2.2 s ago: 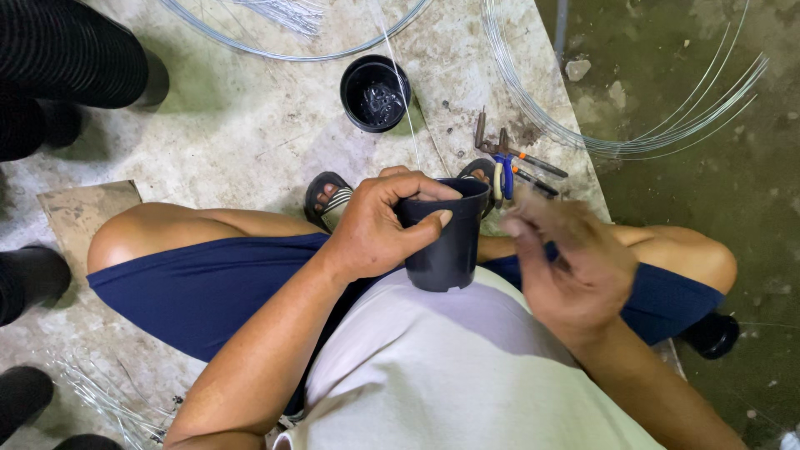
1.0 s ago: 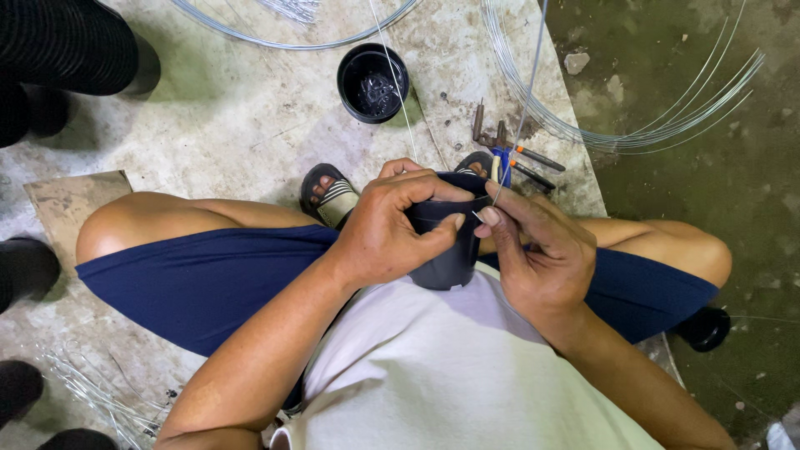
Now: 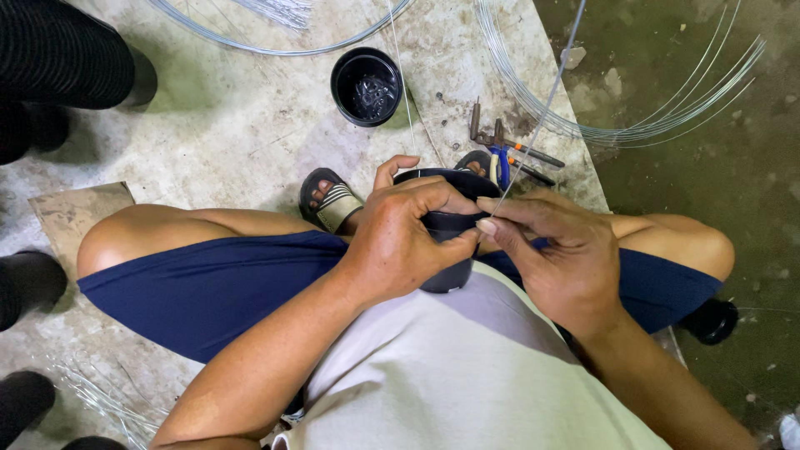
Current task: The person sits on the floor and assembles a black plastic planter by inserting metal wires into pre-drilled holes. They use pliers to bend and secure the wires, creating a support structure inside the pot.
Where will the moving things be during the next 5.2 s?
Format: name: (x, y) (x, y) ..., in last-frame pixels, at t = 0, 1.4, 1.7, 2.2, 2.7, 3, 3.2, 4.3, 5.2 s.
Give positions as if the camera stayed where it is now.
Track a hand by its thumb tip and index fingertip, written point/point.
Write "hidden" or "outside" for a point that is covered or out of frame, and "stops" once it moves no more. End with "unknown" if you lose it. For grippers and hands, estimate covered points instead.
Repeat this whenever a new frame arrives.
black plastic planter pot: (446, 234) (477, 209) (480, 205) (469, 195) (459, 194) (461, 194) (462, 197) (468, 211) (460, 204)
long metal wire: (545, 110) (478, 86) (585, 110) (641, 308) (639, 332) (635, 339) (622, 357) (662, 201) (628, 217)
blue-handled pliers: (500, 155) (494, 148) (502, 144) (576, 169) (545, 194) (547, 195) (547, 199) (553, 200) (481, 162)
left hand: (480, 237)/(467, 222) (479, 232)/(469, 219) (483, 241)/(463, 231) (481, 251)/(468, 241) (479, 259)/(465, 250) (479, 259)/(465, 248) (484, 266)/(470, 231) (489, 256)/(482, 229) (473, 244)/(465, 228)
right hand: (488, 226)/(491, 201) (475, 176)/(513, 157) (494, 159)/(512, 157) (599, 182)/(585, 164) (610, 192)/(591, 161) (608, 181)/(598, 165) (614, 186)/(607, 173) (612, 164)/(635, 156) (478, 191)/(478, 177)

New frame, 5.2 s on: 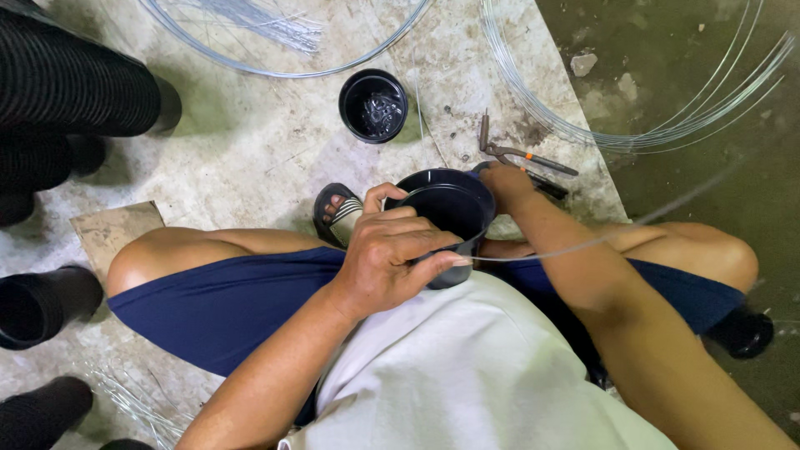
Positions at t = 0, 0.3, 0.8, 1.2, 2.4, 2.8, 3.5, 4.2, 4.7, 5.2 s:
long metal wire: (612, 234) (624, 244) (601, 248) (614, 201) (513, 139) (473, 125) (527, 107) (630, 127) (615, 144) (625, 134)
pincers with orange-banded handles: (526, 161) (526, 161) (526, 161) (526, 161) (526, 161) (526, 161) (528, 158) (667, 143) (637, 151) (598, 162)
left hand: (459, 262)/(452, 246) (464, 263)/(456, 243) (473, 270)/(471, 243) (478, 278)/(468, 259) (479, 254)/(466, 253) (465, 241)/(457, 232) (470, 231)/(472, 199) (471, 261)/(474, 215) (470, 256)/(470, 194) (472, 255)/(473, 189)
right hand: (486, 198)/(486, 184) (483, 188)/(479, 167) (500, 262)/(500, 250) (511, 250)/(511, 252) (508, 220)/(510, 213) (537, 170)/(543, 150) (547, 173)/(554, 159) (714, 102)/(744, 45) unknown

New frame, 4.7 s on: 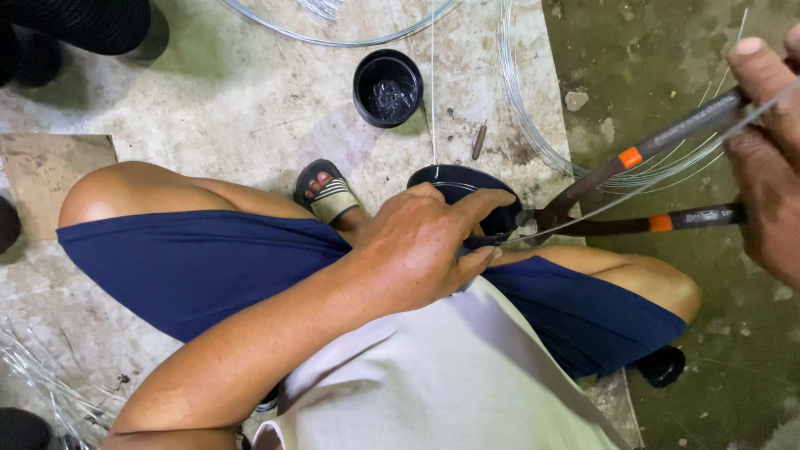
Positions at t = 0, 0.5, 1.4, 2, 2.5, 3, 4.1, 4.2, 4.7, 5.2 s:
long metal wire: (662, 177) (671, 172) (678, 169) (682, 184) (680, 198) (681, 175) (679, 163) (672, 160) (656, 152) (629, 144)
pincers with orange-banded handles: (662, 189) (639, 195) (640, 203) (649, 205) (645, 203) (648, 208) (655, 211) stops
left hand: (493, 257)/(507, 197) (493, 257)/(508, 193) (498, 257)/(513, 192) (495, 261)/(513, 202) (503, 263)/(515, 208) (502, 264)/(499, 223) (503, 263)/(497, 229) (503, 261)/(501, 225) stops

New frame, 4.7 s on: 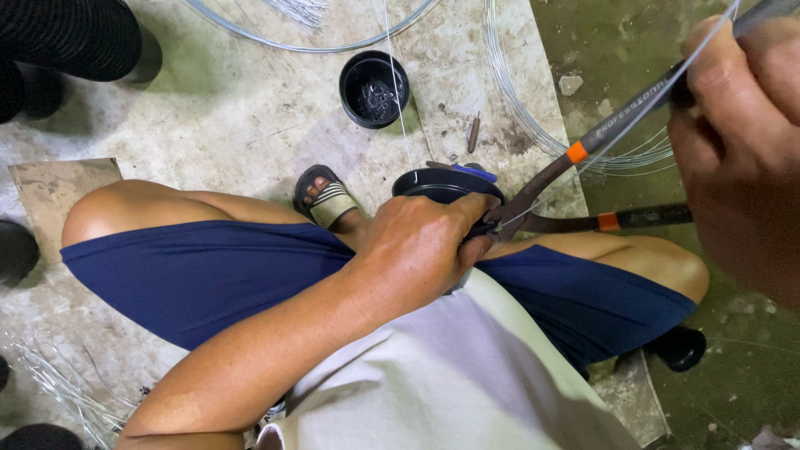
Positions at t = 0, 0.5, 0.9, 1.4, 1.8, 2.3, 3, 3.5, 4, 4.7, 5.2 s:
long metal wire: (631, 125) (603, 119) (596, 121) (603, 125) (608, 125) (623, 129) (651, 140) (644, 138) (654, 148) (655, 153) (656, 166)
pincers with orange-banded handles: (594, 186) (592, 183) (589, 178) (593, 177) (591, 173) (588, 163) (593, 172) (588, 175) (596, 181) (587, 179) (589, 180)
right hand: (702, 122)/(699, 78) (688, 101)/(681, 83) (674, 93)/(662, 52) (670, 106)/(659, 78) (666, 110)/(645, 66) (644, 114)/(649, 71) (653, 125)/(659, 90) (641, 112)/(643, 79) (649, 138)/(662, 102) (655, 141)/(649, 95) (659, 142)/(656, 105)

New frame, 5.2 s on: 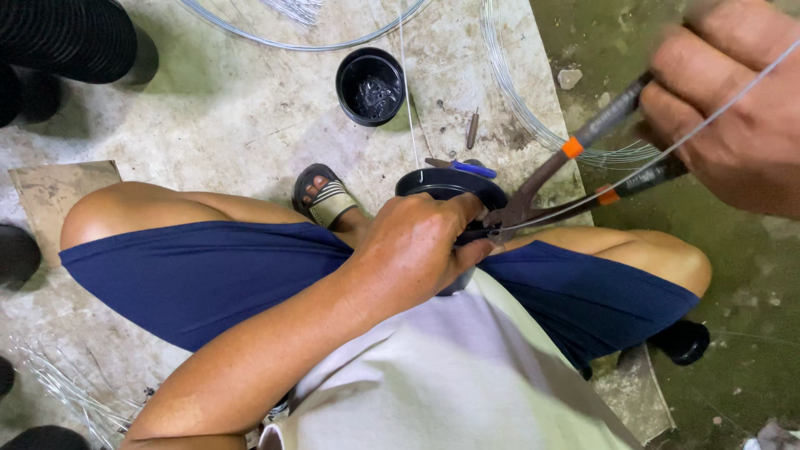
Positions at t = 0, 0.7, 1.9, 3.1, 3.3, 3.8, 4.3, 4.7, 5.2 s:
black plastic planter pot: (452, 205) (467, 218) (486, 239) (505, 260) (497, 283) (465, 184) (463, 234) (464, 240) (469, 247)
long metal wire: (660, 155) (608, 123) (572, 134) (245, 75) (278, 67) (688, 90) (497, 110) (510, 116) (508, 122)
pincers with orange-banded handles: (591, 171) (657, 126) (635, 185) (644, 154) (616, 158) (537, 170) (541, 157) (543, 158) (633, 201)
left hand: (487, 251)/(479, 215) (489, 239)/(478, 235) (516, 254)/(491, 257) (462, 282)/(456, 262) (448, 288)/(447, 268) (434, 174)/(430, 129) (472, 224)/(473, 210) (504, 209)/(488, 211) (507, 207)/(494, 203)
right hand: (663, 131)/(658, 92) (723, 99)/(727, 64) (705, 161)/(718, 122) (606, 192)/(556, 177) (555, 221)/(515, 191) (509, 194)/(533, 196) (505, 215)/(528, 228) (509, 221)/(544, 231) (684, 194)/(719, 188)

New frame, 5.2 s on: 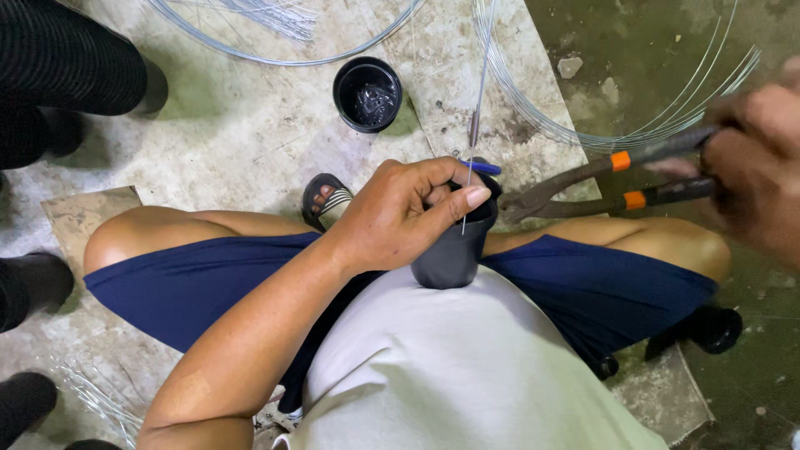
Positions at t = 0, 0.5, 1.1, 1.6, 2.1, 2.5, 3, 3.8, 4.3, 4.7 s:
black plastic planter pot: (451, 240) (443, 247) (439, 253) stops
long metal wire: (478, 112) (504, 119) (524, 121) (533, 119) (526, 119) (526, 118) (522, 119) stops
pincers with orange-banded handles: (625, 181) (597, 153) (564, 163) (555, 167) (563, 170) (563, 164) (567, 168) (566, 162) stops
left hand: (483, 197)/(474, 194) (489, 205)/(479, 186) (493, 211)/(485, 189) (492, 211)/(484, 192) (495, 205)/(482, 198) (494, 203)/(478, 197) stops
right hand: (677, 170)/(711, 160) (674, 107)/(676, 77) (629, 95)/(608, 55) (595, 95)/(600, 63) (623, 126)/(615, 84) (623, 111)/(624, 83) (647, 119)/(649, 92) (631, 124)/(638, 87) (628, 112)/(630, 85) (632, 111)/(631, 82)

